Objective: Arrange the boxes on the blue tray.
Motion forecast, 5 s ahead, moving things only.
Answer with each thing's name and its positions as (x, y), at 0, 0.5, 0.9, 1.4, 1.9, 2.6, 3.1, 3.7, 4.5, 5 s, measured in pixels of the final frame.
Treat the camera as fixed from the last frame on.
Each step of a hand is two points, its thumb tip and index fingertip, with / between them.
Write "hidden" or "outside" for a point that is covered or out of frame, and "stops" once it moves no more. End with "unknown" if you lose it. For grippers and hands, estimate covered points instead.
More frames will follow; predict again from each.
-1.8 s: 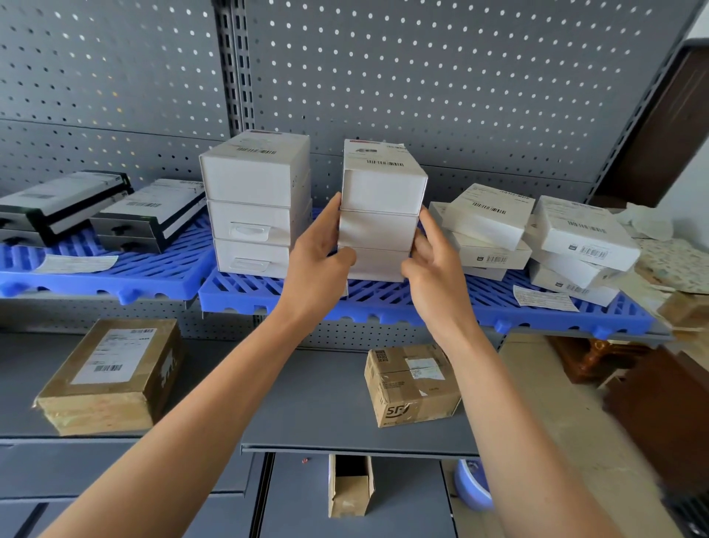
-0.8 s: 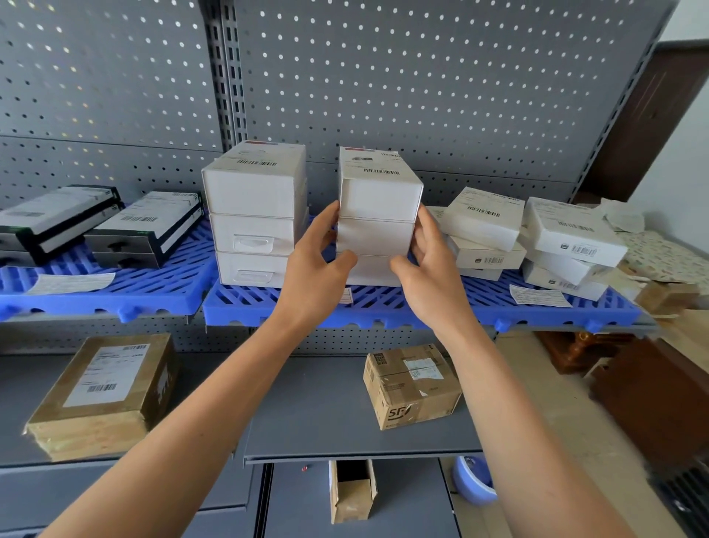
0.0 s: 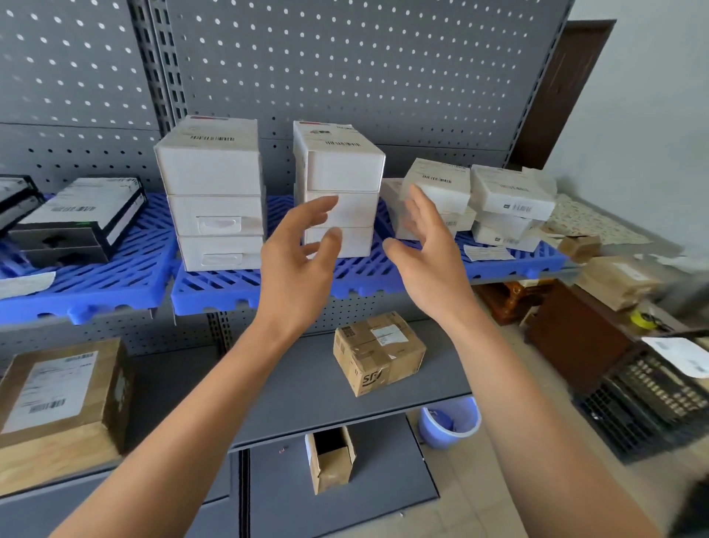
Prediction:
small white box with barcode label: (512, 192) (512, 192) (512, 192) (523, 188) (529, 186) (543, 189) stops
small white box with barcode label: (506, 221) (506, 221) (506, 221) (524, 221) (532, 219) (538, 220) stops
left hand: (329, 228)/(335, 197) (429, 225)/(423, 194) (430, 221)/(425, 188) (433, 211)/(402, 174) (424, 217)/(418, 187) (420, 218)/(421, 189) (419, 218)/(418, 191) (412, 214)/(413, 186) (420, 214)/(418, 188) (418, 225)/(424, 185)
right hand: (390, 241)/(412, 182) (471, 239)/(482, 195) (468, 234)/(474, 195) (460, 212)/(465, 188) (479, 201)/(466, 185) (482, 203)/(461, 196) (473, 208)/(457, 196) (462, 225)/(457, 193) (461, 227)/(459, 198) (463, 226)/(456, 204)

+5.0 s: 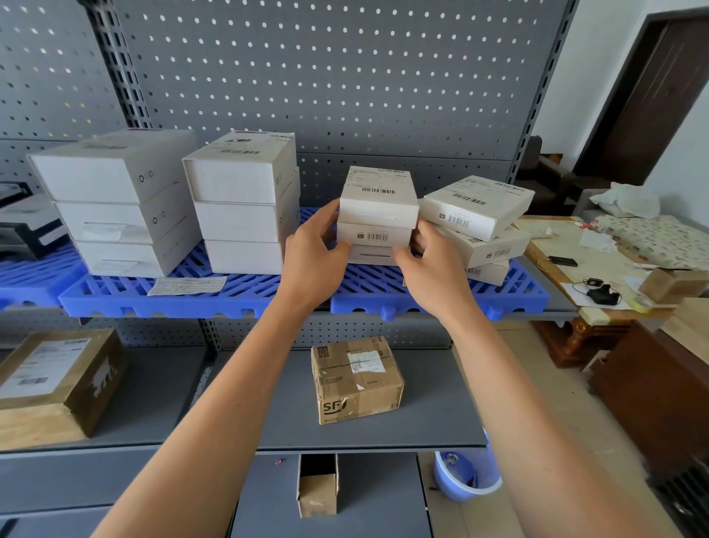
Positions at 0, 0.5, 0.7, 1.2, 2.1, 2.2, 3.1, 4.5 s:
left hand: (342, 243)/(349, 198) (338, 259)/(356, 199) (334, 262)/(347, 203) (333, 262)/(344, 204) (333, 256)/(352, 202) (333, 254)/(352, 201) (336, 251)/(343, 204) (356, 282)/(359, 241)
right hand: (400, 247)/(398, 221) (397, 249)/(396, 219) (396, 250)/(396, 215) (400, 252)/(399, 221) (408, 249)/(402, 215) (413, 250)/(403, 216) (399, 253)/(396, 208) (480, 283)/(496, 239)

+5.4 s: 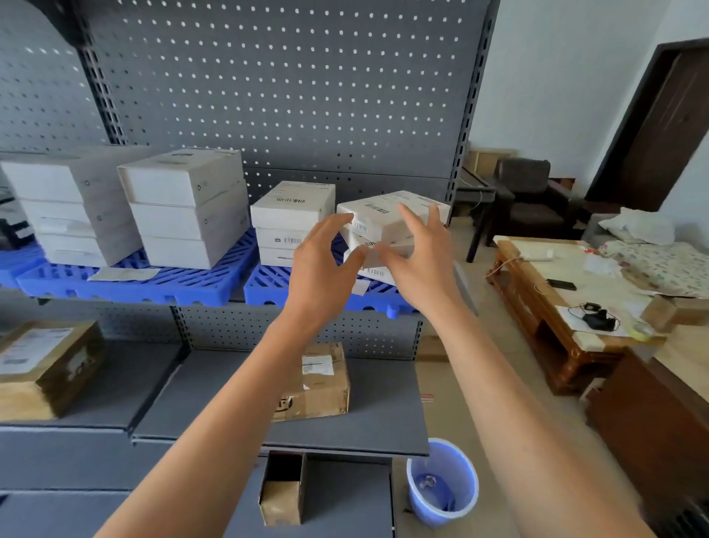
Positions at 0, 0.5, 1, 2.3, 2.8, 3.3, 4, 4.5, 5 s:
small white box with barcode label: (393, 215) (395, 215) (396, 214) (386, 215) (390, 216) (397, 212) (406, 211) (409, 211) (413, 212)
small white box with barcode label: (374, 251) (371, 247) (385, 249) (388, 253) (387, 252) (396, 250) (407, 248) stops
small white box with barcode label: (377, 273) (377, 273) (377, 273) (377, 273) (380, 270) (385, 269) (401, 267) stops
left hand: (363, 243)/(350, 212) (367, 255)/(353, 225) (359, 251)/(350, 227) (357, 250)/(351, 215) (353, 241)/(363, 210) (363, 245)/(376, 212) (372, 245)/(379, 210) stops
right hand: (374, 242)/(398, 203) (373, 234)/(387, 213) (410, 235)/(412, 211) (407, 250)/(418, 208) (402, 262)/(429, 213) (400, 271)/(439, 213) (427, 269)/(455, 215) (433, 266)/(440, 225) (429, 263)/(433, 233)

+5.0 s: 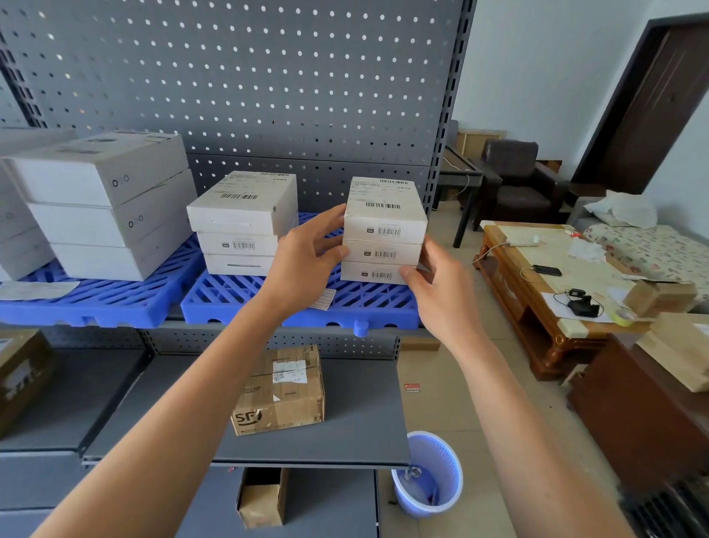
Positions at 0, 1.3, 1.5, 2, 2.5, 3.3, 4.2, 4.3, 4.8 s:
small white box with barcode label: (384, 209) (363, 205) (363, 205) (363, 205) (364, 205) (351, 205) (356, 206) stops
small white box with barcode label: (382, 252) (362, 247) stops
small white box with barcode label: (374, 273) (359, 268) (359, 267) (360, 268) (362, 268) (347, 268) (350, 268) stops
left hand: (337, 249)/(346, 205) (327, 250)/(340, 204) (324, 258)/(342, 207) (326, 263)/(350, 212) (336, 258)/(348, 209) (307, 248)/(309, 215) (311, 253)/(321, 219) (314, 253)/(321, 219) (323, 260)/(332, 222)
right hand: (404, 268)/(409, 232) (376, 268)/(385, 219) (376, 270)/(386, 218) (372, 272)/(391, 218) (375, 270)/(395, 218) (385, 263)/(402, 213) (383, 268)/(383, 225) stops

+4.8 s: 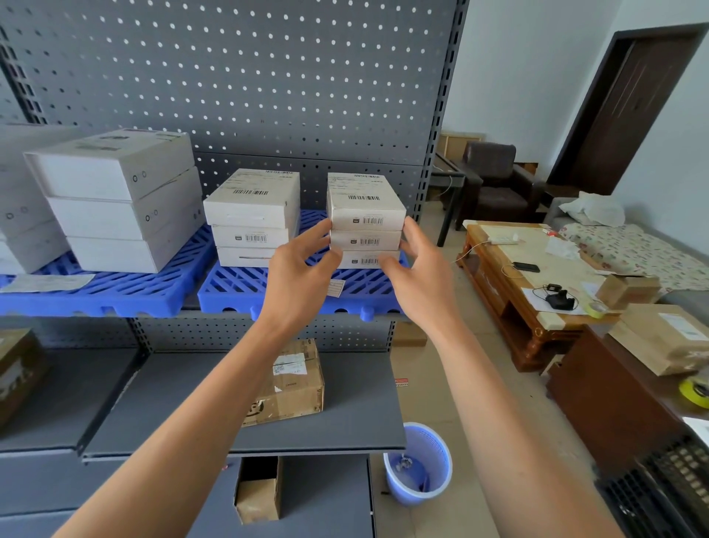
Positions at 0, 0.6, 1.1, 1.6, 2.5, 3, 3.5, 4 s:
left hand: (335, 250)/(343, 214) (336, 254)/(342, 219) (336, 255)/(332, 220) (337, 249)/(336, 219) (201, 216)/(196, 188) (209, 216)/(219, 197) (210, 225)/(221, 199) (213, 231)/(223, 202)
right hand: (384, 258)/(387, 219) (386, 260)/(388, 228) (388, 263)/(387, 232) (397, 264)/(408, 227) (274, 241)/(289, 217) (272, 222)/(266, 236) (272, 227)/(267, 235) (272, 234)/(270, 218)

